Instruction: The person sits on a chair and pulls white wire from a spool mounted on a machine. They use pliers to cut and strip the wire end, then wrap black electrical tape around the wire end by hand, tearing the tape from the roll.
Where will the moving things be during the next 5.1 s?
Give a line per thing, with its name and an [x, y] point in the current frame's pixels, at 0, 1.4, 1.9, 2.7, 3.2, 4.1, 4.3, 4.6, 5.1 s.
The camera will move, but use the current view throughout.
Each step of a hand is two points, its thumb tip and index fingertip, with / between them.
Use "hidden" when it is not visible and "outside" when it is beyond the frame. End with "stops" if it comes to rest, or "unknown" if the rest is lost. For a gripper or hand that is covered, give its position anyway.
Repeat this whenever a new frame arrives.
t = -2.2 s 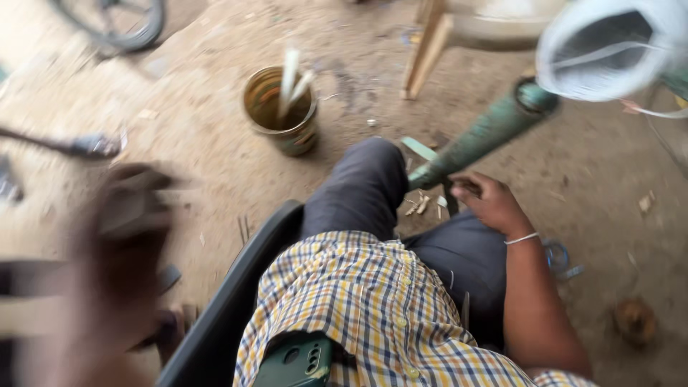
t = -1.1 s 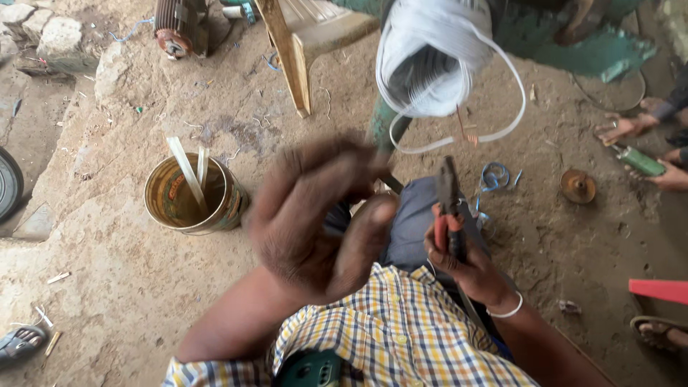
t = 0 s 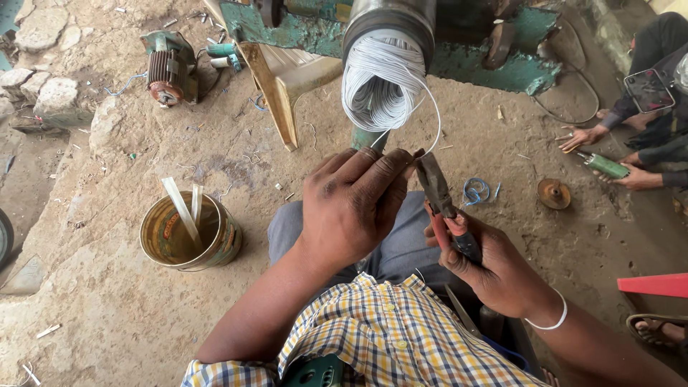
red-handled pliers: [443, 206] [475, 205] [480, 201] [448, 174] [452, 187] [457, 188] [452, 189] [445, 188] [442, 172]
left hand: [411, 172]/[406, 154] [401, 171]/[409, 150] [395, 176]/[410, 147] [423, 167]/[420, 179] [426, 184]/[421, 185] [421, 176]/[417, 164] [420, 182]/[419, 171] [423, 184]/[423, 172] [417, 170]/[423, 184]
right hand: [439, 256]/[431, 213] [497, 253]/[484, 233] [494, 250]/[504, 239] [434, 190]/[436, 153] [437, 207]/[435, 161] [442, 218]/[445, 179] [436, 215]/[438, 171] [429, 209]/[434, 172] [425, 181]/[432, 151]

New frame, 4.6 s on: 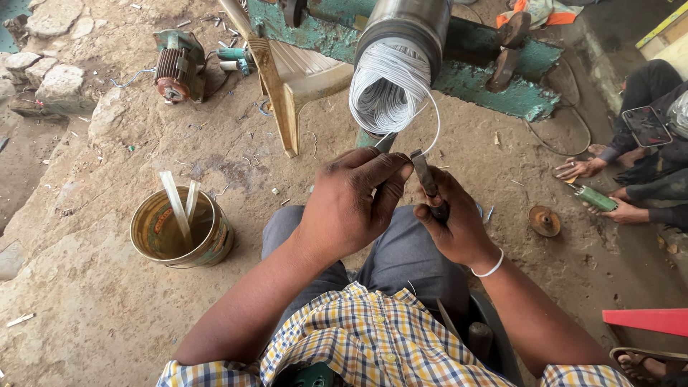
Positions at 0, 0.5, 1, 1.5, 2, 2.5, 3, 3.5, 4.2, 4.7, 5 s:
red-handled pliers: [430, 188] [428, 171] [431, 182] [466, 219] [473, 213] [451, 211] [428, 181] [427, 192] [422, 196] [427, 186] [423, 187]
white wire lead: [421, 154] [423, 150] [421, 153] [406, 147] [393, 147] [395, 149] [413, 156] [409, 150] [401, 150] [408, 158] [410, 161]
left hand: [406, 173]/[407, 162] [400, 157]/[406, 173] [408, 167]/[405, 170] [394, 173]/[395, 153] [368, 183]/[381, 155] [379, 172]/[381, 156] [396, 170]/[394, 168] [391, 170]/[391, 157] [385, 168]/[385, 155] [391, 171]/[390, 163] [395, 173]/[397, 172]
right hand: [413, 207]/[421, 172] [411, 178]/[420, 149] [415, 197]/[416, 159] [483, 264]/[464, 237] [473, 250]/[492, 259] [450, 257]/[448, 224] [413, 191]/[416, 166] [417, 229]/[417, 215] [404, 226]/[407, 206] [404, 208]/[412, 175] [402, 204]/[411, 171]

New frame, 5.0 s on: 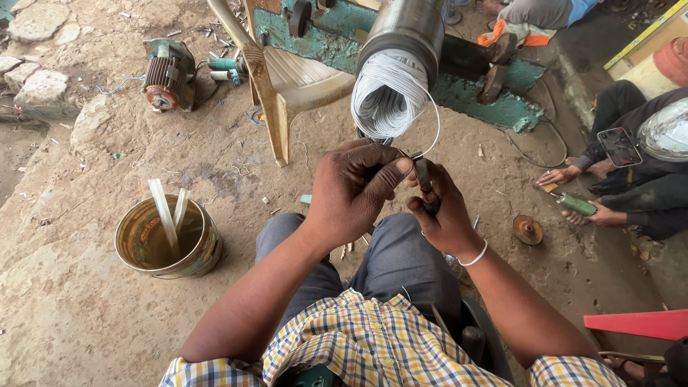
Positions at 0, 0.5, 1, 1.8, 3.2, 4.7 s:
red-handled pliers: [426, 185] [411, 186] [398, 162] [403, 156] [433, 210] [427, 208]
white wire lead: [421, 155] [405, 156] [398, 143] [397, 143] [402, 154] [419, 183]
left hand: [409, 165]/[408, 165] [384, 164]/[384, 151] [378, 146]/[379, 135] [372, 137]/[378, 133] [385, 178]/[392, 157] [410, 186]/[402, 187]
right hand: [407, 201]/[413, 170] [407, 211]/[392, 186] [400, 192]/[384, 176] [401, 184]/[387, 151] [443, 244]/[433, 228] [414, 220]/[424, 202]

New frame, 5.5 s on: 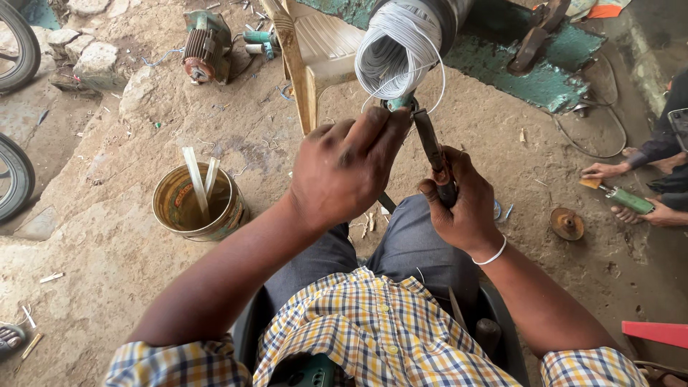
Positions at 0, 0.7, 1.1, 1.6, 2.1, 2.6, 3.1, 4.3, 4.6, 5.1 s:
white wire lead: [421, 114] [421, 114] [416, 107] [422, 105] [417, 114] [413, 112] [419, 108] [408, 107] stops
left hand: [391, 135]/[402, 110] [390, 136]/[409, 114] [399, 123]/[399, 104] [375, 116]/[397, 101] [405, 119]/[405, 114] [400, 117]/[398, 103] [389, 119]/[405, 102] [383, 124]/[390, 103] [394, 117]/[394, 106] [379, 119]/[394, 108]
right hand: [420, 179]/[436, 155] [419, 188]/[431, 164] [418, 187]/[431, 165] [421, 188]/[433, 166] [421, 180]/[437, 168] [416, 186]/[435, 182] [420, 185]/[432, 169] [411, 188]/[423, 174] [414, 186]/[424, 168] [414, 192]/[425, 179]

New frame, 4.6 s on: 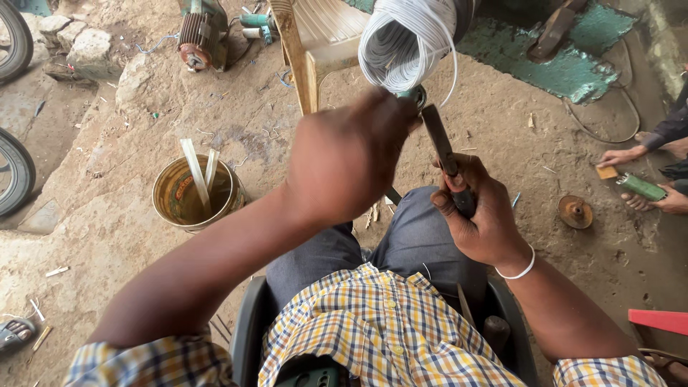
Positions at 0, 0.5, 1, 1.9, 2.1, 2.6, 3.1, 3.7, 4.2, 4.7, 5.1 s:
red-handled pliers: [448, 163] [450, 171] [458, 164] [430, 166] [431, 165] [485, 183] [441, 193] [453, 207] [449, 202] [464, 192] [519, 158]
metal cylinder with white wire coil: [411, 38] [411, 38] [411, 38] [411, 38] [411, 38] [411, 38] [407, 20] [446, 36] [473, 46] [502, 56] [507, 84]
white wire lead: [428, 110] [428, 115] [434, 111] [416, 116] [414, 113] [428, 96] [428, 96] [447, 138] [456, 132] [467, 125] [463, 137]
green metal swivel cradle: [486, 31] [486, 31] [486, 31] [486, 31] [486, 31] [486, 31] [486, 31] [527, 28] [531, 34] [535, 40] [370, 45]
left hand: [412, 119]/[412, 106] [395, 123]/[413, 110] [409, 129]/[402, 124] [391, 145]/[403, 116] [385, 145]/[398, 113] [412, 154]/[414, 125] [395, 37]/[388, 17] [405, 60]/outside unknown
right hand: [431, 193]/[443, 172] [432, 200]/[444, 184] [442, 198]/[454, 181] [415, 191]/[422, 158] [417, 190]/[422, 167] [496, 228]/[495, 201] [441, 220]/[427, 196] [452, 227]/[441, 211] [444, 222]/[436, 207] [452, 210]/[447, 196] [500, 191]/[485, 166]

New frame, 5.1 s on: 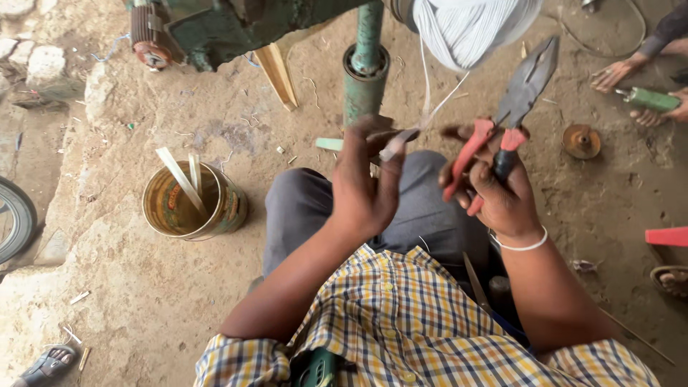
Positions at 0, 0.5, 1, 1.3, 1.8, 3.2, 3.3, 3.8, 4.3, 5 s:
red-handled pliers: [502, 124] [524, 101] [567, 87] [566, 104] [474, 163] [478, 208] [483, 202] [501, 190] [472, 188] [478, 216]
white wire lead: [426, 116] [465, 133] [514, 110] [502, 125] [505, 152] [455, 136] [451, 138] [450, 134] [494, 140] [512, 143]
left hand: [400, 156]/[394, 132] [477, 206]/[515, 224] [422, 147]/[443, 118] [444, 158]/[459, 126] [466, 165]/[473, 146] [424, 155]/[434, 140] [419, 157]/[431, 140] [417, 155]/[432, 133] [461, 146]/[467, 135] [466, 152]/[494, 137]
right hand: [484, 171]/[465, 138] [508, 151]/[481, 120] [561, 121]/[526, 103] [551, 147]/[514, 104] [445, 171]/[448, 146] [494, 244]/[467, 228] [506, 234]/[487, 251] [518, 208]/[522, 233] [457, 218]/[458, 188] [511, 257]/[443, 228]

